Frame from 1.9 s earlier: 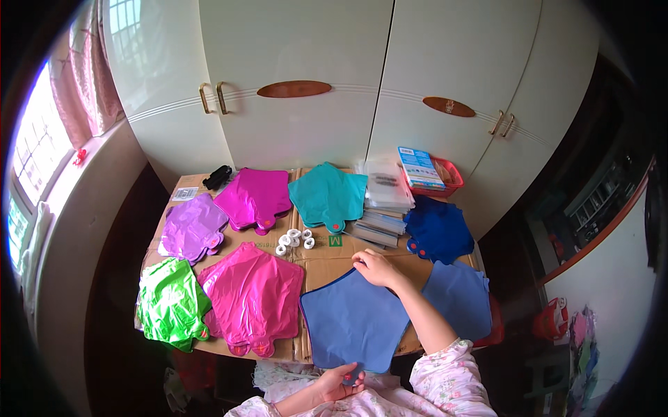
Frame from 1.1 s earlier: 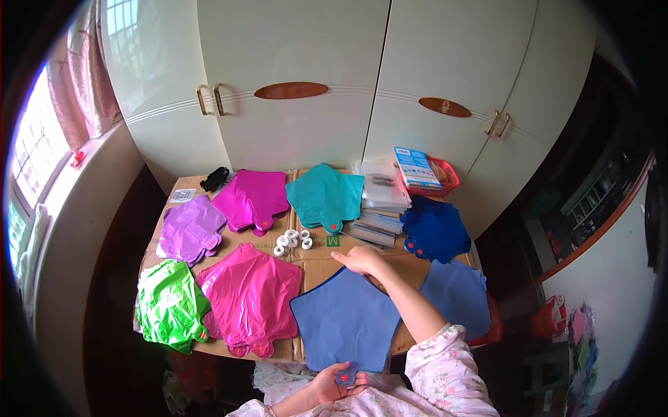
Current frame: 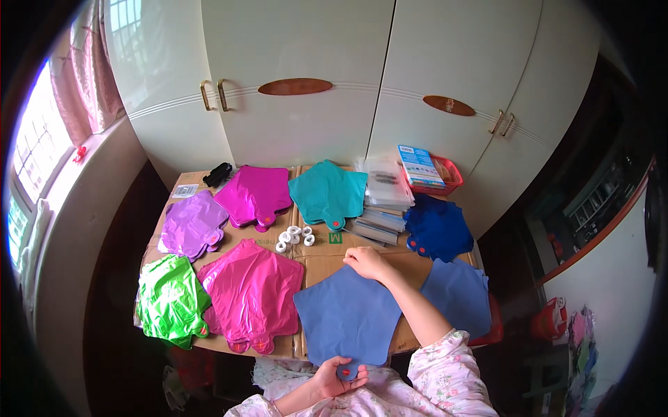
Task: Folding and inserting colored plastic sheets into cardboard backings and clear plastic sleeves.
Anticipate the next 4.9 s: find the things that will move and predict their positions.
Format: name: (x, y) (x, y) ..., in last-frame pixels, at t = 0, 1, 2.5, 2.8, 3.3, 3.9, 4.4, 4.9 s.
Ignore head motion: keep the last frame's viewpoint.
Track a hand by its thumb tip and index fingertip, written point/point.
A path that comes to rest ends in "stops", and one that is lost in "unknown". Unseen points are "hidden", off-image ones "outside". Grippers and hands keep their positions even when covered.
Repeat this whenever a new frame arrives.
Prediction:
stack of blue and pink star-shaped foil sheets: (348, 318) (349, 312) (362, 313) stops
left hand: (349, 358)/(358, 365) (350, 354)/(356, 364) (334, 321)/(327, 319) (339, 321)/(333, 317) (346, 326)/(337, 318) (331, 325)/(336, 299) (335, 330)/(339, 296) (335, 329)/(337, 296)
right hand: (343, 260)/(348, 260) (335, 318)/(334, 302) (336, 318)/(331, 297) (340, 317)/(332, 296) (343, 302)/(350, 296) (348, 300)/(352, 298) (350, 301)/(352, 297) (347, 305)/(352, 290)

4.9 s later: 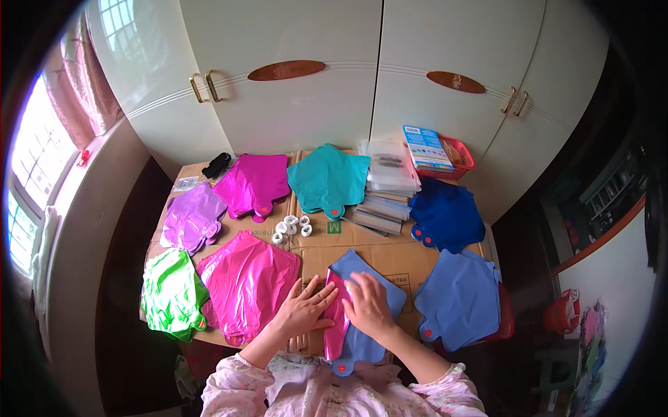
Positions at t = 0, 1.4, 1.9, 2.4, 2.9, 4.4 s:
stack of blue and pink star-shaped foil sheets: (357, 310) (358, 295) stops
left hand: (333, 323)/(336, 289) (325, 312)/(336, 273) (326, 329)/(334, 286) (330, 345)/(337, 292) (331, 321)/(329, 263) (342, 309)/(350, 277)
right hand: (345, 299)/(350, 283) (343, 305)/(347, 279) (343, 304)/(346, 278) (343, 305)/(345, 278) (342, 311)/(346, 277) (345, 347)/(330, 338)

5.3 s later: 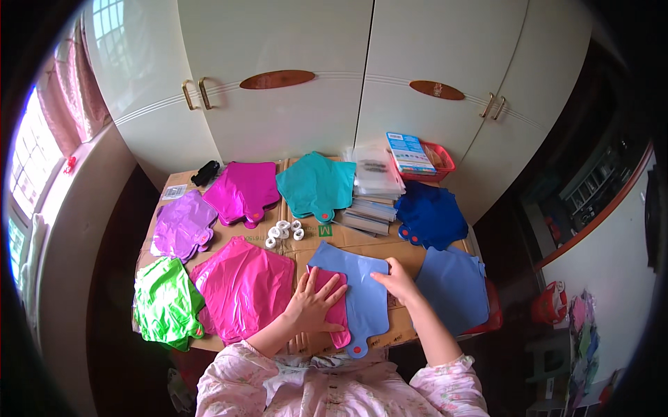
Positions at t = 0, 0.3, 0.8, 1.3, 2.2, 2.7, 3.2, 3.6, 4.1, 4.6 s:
stack of blue and pink star-shaped foil sheets: (351, 295) (346, 296) (337, 295) (335, 294) (335, 294) (334, 294) (332, 293) (333, 294) (336, 295) (338, 298)
left hand: (342, 328)/(345, 285) (345, 329)/(343, 285) (342, 329)/(337, 287) (328, 308)/(323, 290) (316, 284)/(311, 281) (315, 284)/(310, 281) (340, 303)/(349, 293) (336, 290)/(339, 267) (338, 289)/(334, 251) (338, 295)/(333, 252)
right hand: (370, 274)/(376, 268) (361, 286)/(376, 278) (351, 313)/(353, 290) (344, 321)/(342, 302) (341, 322)/(339, 304) (340, 324)/(338, 305) (339, 326)/(336, 309) (340, 327)/(335, 305) (350, 337)/(342, 318) (350, 282)/(344, 273)

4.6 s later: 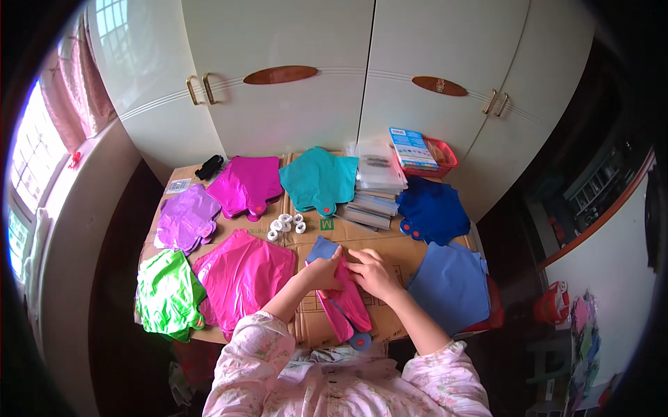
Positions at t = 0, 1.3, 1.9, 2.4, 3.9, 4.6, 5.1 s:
stack of blue and pink star-shaped foil sheets: (340, 292) (337, 289) (338, 289) (337, 289) (339, 291) (340, 294) (342, 308)
left hand: (341, 289)/(337, 245) (345, 284)/(352, 266) (333, 267)/(336, 246) (321, 271)/(298, 252) (330, 301)/(318, 296) (329, 302)/(320, 299) (325, 307)/(330, 299)
right hand: (353, 276)/(347, 267) (346, 309)/(345, 298) (346, 313)/(341, 299) (346, 313)/(339, 299) (345, 315)/(343, 301) (349, 312)/(353, 296) (351, 313)/(353, 299)

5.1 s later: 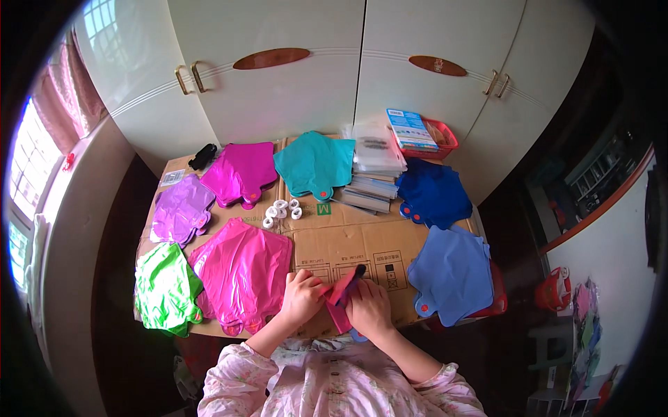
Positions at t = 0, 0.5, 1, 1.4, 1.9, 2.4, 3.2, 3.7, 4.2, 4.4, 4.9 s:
stack of blue and pink star-shaped foil sheets: (341, 295) (343, 296) (354, 303) (355, 306) (355, 311) (352, 312) (354, 312) (354, 312) (351, 322) (349, 325) (339, 314)
left hand: (324, 295)/(329, 286) (320, 299)/(329, 285) (325, 308)/(332, 288) (325, 311)/(331, 291) (323, 314)/(332, 293) (320, 318)/(328, 299) (327, 332)/(339, 314) (327, 332)/(337, 315) (324, 337)/(336, 321) (326, 334)/(335, 327) (322, 324)/(310, 324)
right hand: (351, 300)/(352, 286) (351, 301)/(352, 287) (342, 309)/(347, 289) (356, 309)/(358, 286) (355, 288)/(342, 282) (354, 288)/(342, 284) (356, 287)/(342, 283) (358, 286)/(343, 283) (357, 313)/(337, 307) (354, 314)/(337, 308) (354, 311)/(349, 304)

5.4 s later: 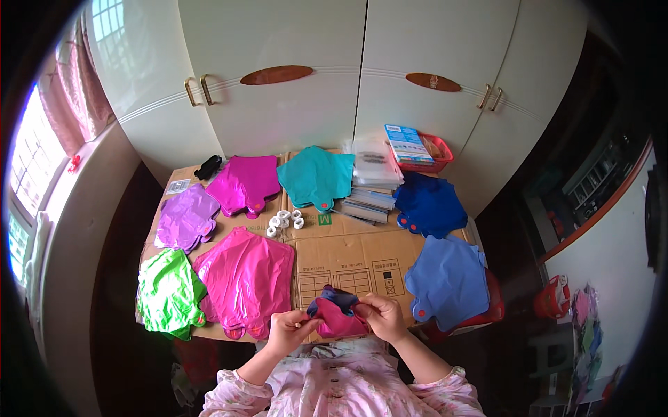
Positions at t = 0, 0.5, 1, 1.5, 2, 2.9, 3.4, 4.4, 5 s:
stack of blue and pink star-shaped foil sheets: (338, 315) (335, 311) (342, 294) (344, 291) (344, 294) (349, 303) stops
left hand: (320, 321)/(308, 325) (318, 316)/(312, 319) (328, 296)/(326, 298) (324, 280)/(325, 282) (323, 285)/(322, 280) (327, 306)/(326, 302) (336, 303)/(337, 288) (333, 319)/(331, 296) (349, 330)/(335, 295)
right hand: (355, 308)/(353, 302) (352, 309)/(355, 305) (356, 283)/(355, 286) (355, 275)/(357, 281) (355, 277)/(356, 275) (351, 284)/(353, 286) (351, 290)/(357, 292) (355, 300)/(350, 290) (354, 304)/(345, 289)

